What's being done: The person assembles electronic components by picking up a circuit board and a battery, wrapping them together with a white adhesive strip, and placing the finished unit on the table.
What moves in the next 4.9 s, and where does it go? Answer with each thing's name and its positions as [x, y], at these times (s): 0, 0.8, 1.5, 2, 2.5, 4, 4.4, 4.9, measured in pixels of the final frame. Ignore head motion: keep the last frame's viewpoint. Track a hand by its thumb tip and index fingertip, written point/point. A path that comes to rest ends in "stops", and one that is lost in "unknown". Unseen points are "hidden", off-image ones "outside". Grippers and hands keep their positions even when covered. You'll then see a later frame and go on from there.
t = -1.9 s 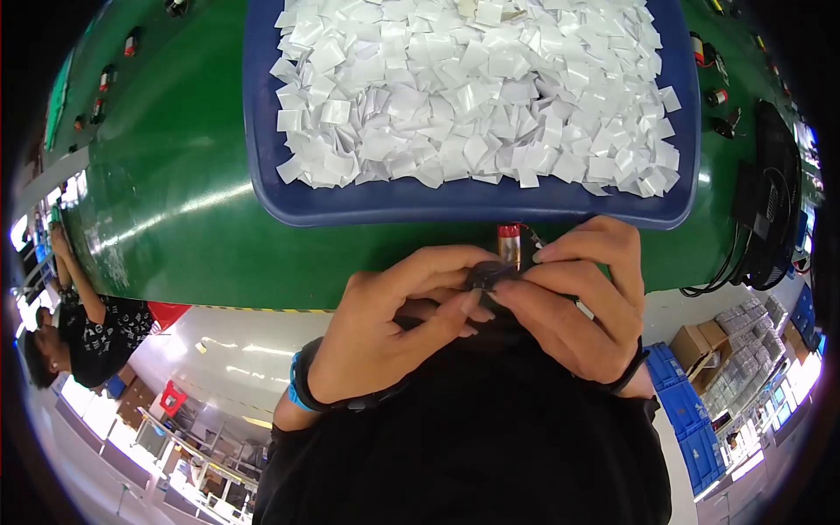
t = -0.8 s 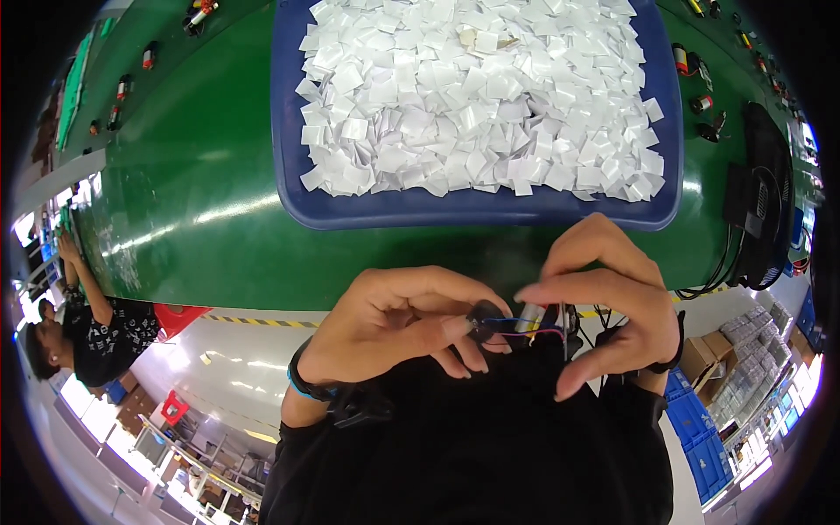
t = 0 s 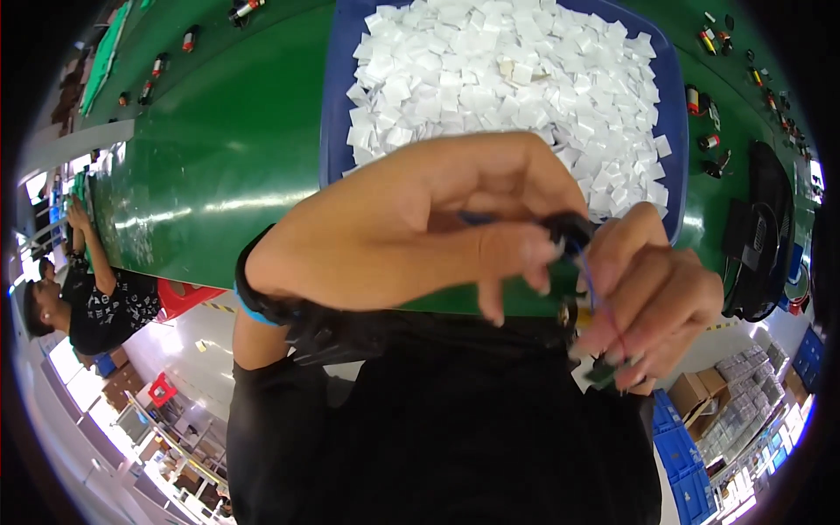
battery and circuit board assembly: [580, 289] [566, 212] [549, 216] [534, 232] [539, 232] [547, 215] [535, 203] [530, 191]
left hand: [533, 238]/[561, 234] [516, 249]/[529, 182] [515, 250]/[515, 191] [513, 256]/[516, 195] [503, 259]/[522, 197] [504, 260]/[507, 213] [510, 262]/[513, 212] [503, 246]/[513, 174]
right hand: [605, 409]/[614, 362] [603, 239]/[613, 216] [553, 247]/[588, 210] [546, 262]/[575, 228] [546, 273]/[567, 236] [554, 261]/[560, 227] [550, 273]/[559, 214] [544, 226]/[562, 194]

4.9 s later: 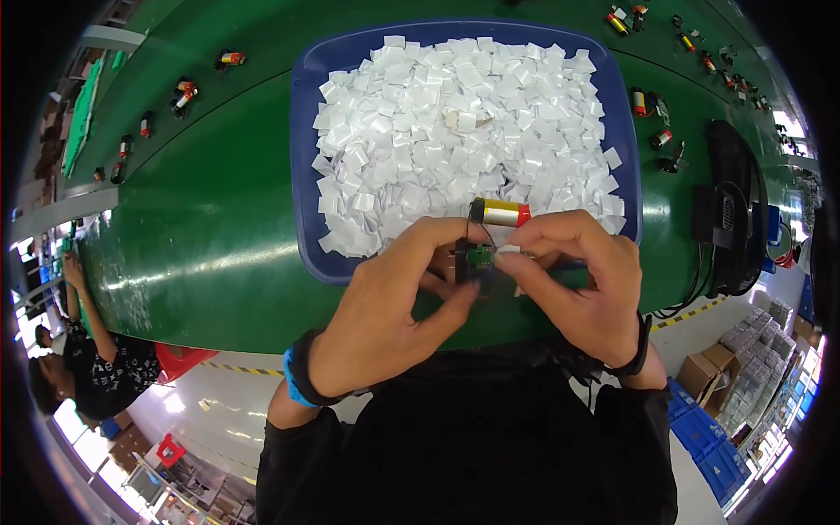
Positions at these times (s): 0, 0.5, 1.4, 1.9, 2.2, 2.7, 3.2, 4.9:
battery and circuit board assembly: [491, 239] [491, 238] [468, 201] [498, 243] [481, 273] [482, 249] [492, 251] [393, 240]
left hand: [474, 291]/[473, 227] [477, 288]/[475, 231] [433, 264]/[422, 207] [462, 244]/[466, 222] [463, 225]/[496, 228] [439, 269]/[473, 215] [472, 274]/[481, 218] [407, 245]/[409, 204]
right hand: [508, 267]/[520, 237] [508, 262]/[522, 233] [570, 172]/[563, 147] [518, 265]/[521, 214] [517, 283]/[529, 263] [518, 265]/[524, 247] [526, 256]/[521, 242] [502, 267]/[499, 236]

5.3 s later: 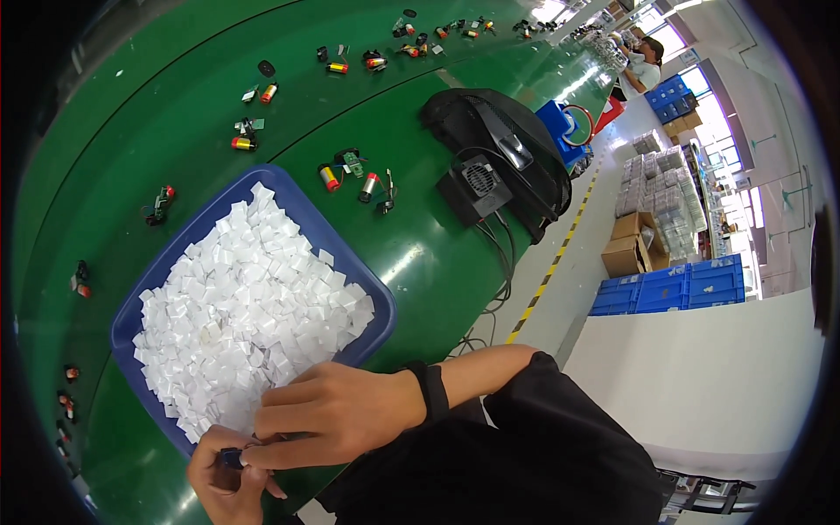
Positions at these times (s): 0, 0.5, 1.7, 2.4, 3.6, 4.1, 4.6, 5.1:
battery and circuit board assembly: [232, 457] [94, 274] [95, 301] stops
battery and circuit board assembly: [81, 280] hidden [76, 303] [239, 412] [245, 377] [259, 403] [255, 417] [256, 425]
left hand: [252, 459]/[251, 440] [113, 268]/[111, 268] [75, 293]/[72, 301] [222, 410]/[209, 387] [266, 400]/[248, 376] [272, 404]/[264, 385] [270, 416]/[267, 379] [299, 423]/[275, 386]
right hand: [288, 450]/[251, 453] [301, 437]/[255, 404] [325, 475]/[312, 460] [288, 456]/[255, 404] [308, 334]/[294, 315] [299, 396]/[268, 381] [319, 403]/[296, 399] [312, 399]/[290, 400]

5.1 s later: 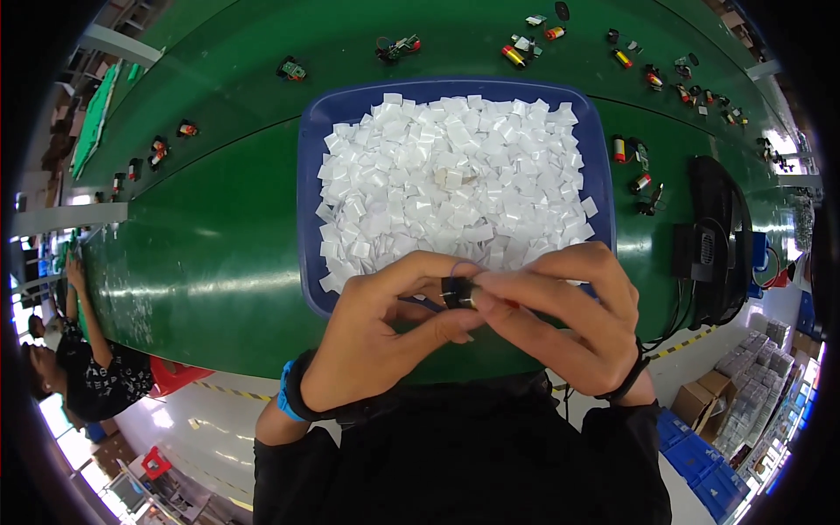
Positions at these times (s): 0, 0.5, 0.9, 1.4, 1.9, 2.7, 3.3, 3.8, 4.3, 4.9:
battery and circuit board assembly: [466, 293] [452, 290] [446, 295] [462, 307] [479, 299] [472, 274] [264, 97] [301, 73] [298, 83] [298, 83]
battery and circuit board assembly: [398, 47] [398, 47] [398, 47] [398, 47] [398, 47] [398, 47] [398, 47] [398, 47] [398, 47] [446, 251]
left hand: [463, 318]/[473, 269] [448, 312]/[446, 257] [445, 314]/[443, 260] [447, 318]/[463, 269] [436, 307]/[465, 278] [449, 296]/[460, 269] [278, 74]/[292, 112] [316, 64]/[302, 88] [310, 54]/[291, 53] [440, 235]/[430, 212]
right hand: [506, 307]/[509, 295] [474, 324]/[493, 281] [469, 324]/[486, 288] [484, 320]/[511, 276] [489, 319]/[496, 265] [475, 310]/[489, 292] [486, 313]/[494, 306] [492, 318]/[496, 311] [496, 322]/[501, 316] [487, 265]/[495, 218]

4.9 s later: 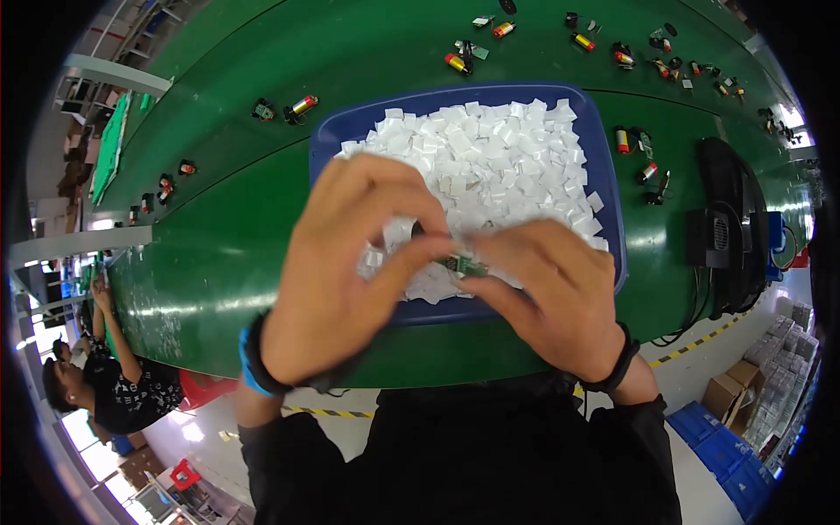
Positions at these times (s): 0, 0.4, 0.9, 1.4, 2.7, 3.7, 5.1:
battery and circuit board assembly: [453, 257] [464, 263] [470, 253] [465, 275] [468, 295] [461, 289] [466, 305]
left hand: [439, 243]/[426, 222] [424, 277]/[418, 241] [469, 296]/[464, 256] [473, 305]/[464, 265] [467, 315]/[485, 278] [461, 317]/[456, 263] [469, 328]/[474, 300]
right hand: [489, 269]/[489, 223] [515, 296]/[503, 276] [513, 284]/[503, 268] [506, 275]/[502, 242] [506, 312]/[504, 303] [482, 322]/[495, 285] [488, 340]/[491, 297]

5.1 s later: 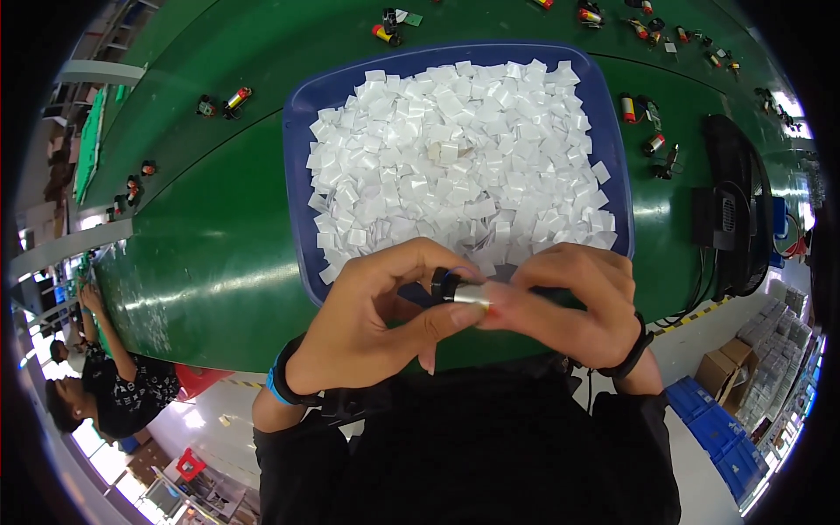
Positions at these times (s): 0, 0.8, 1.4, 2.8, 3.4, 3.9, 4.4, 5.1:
battery and circuit board assembly: [462, 291] [325, 114] [274, 52] stops
battery and circuit board assembly: [391, 26] [388, 27] [498, 290] [475, 267] [476, 267] [461, 279] [469, 270] [474, 269]
left hand: [466, 318]/[471, 284] [368, 16]/[350, 9] [413, 272]/[421, 260] [441, 272]/[452, 238] [451, 275]/[458, 241] [446, 304]/[438, 257] [441, 293]/[433, 248] [456, 296]/[443, 266]
right hand: [487, 327]/[491, 283] [516, 311]/[518, 266] [508, 282]/[518, 184] [492, 289]/[501, 257] [493, 284]/[500, 255] [480, 301]/[485, 271] [475, 298]/[477, 267] [483, 295]/[488, 274]

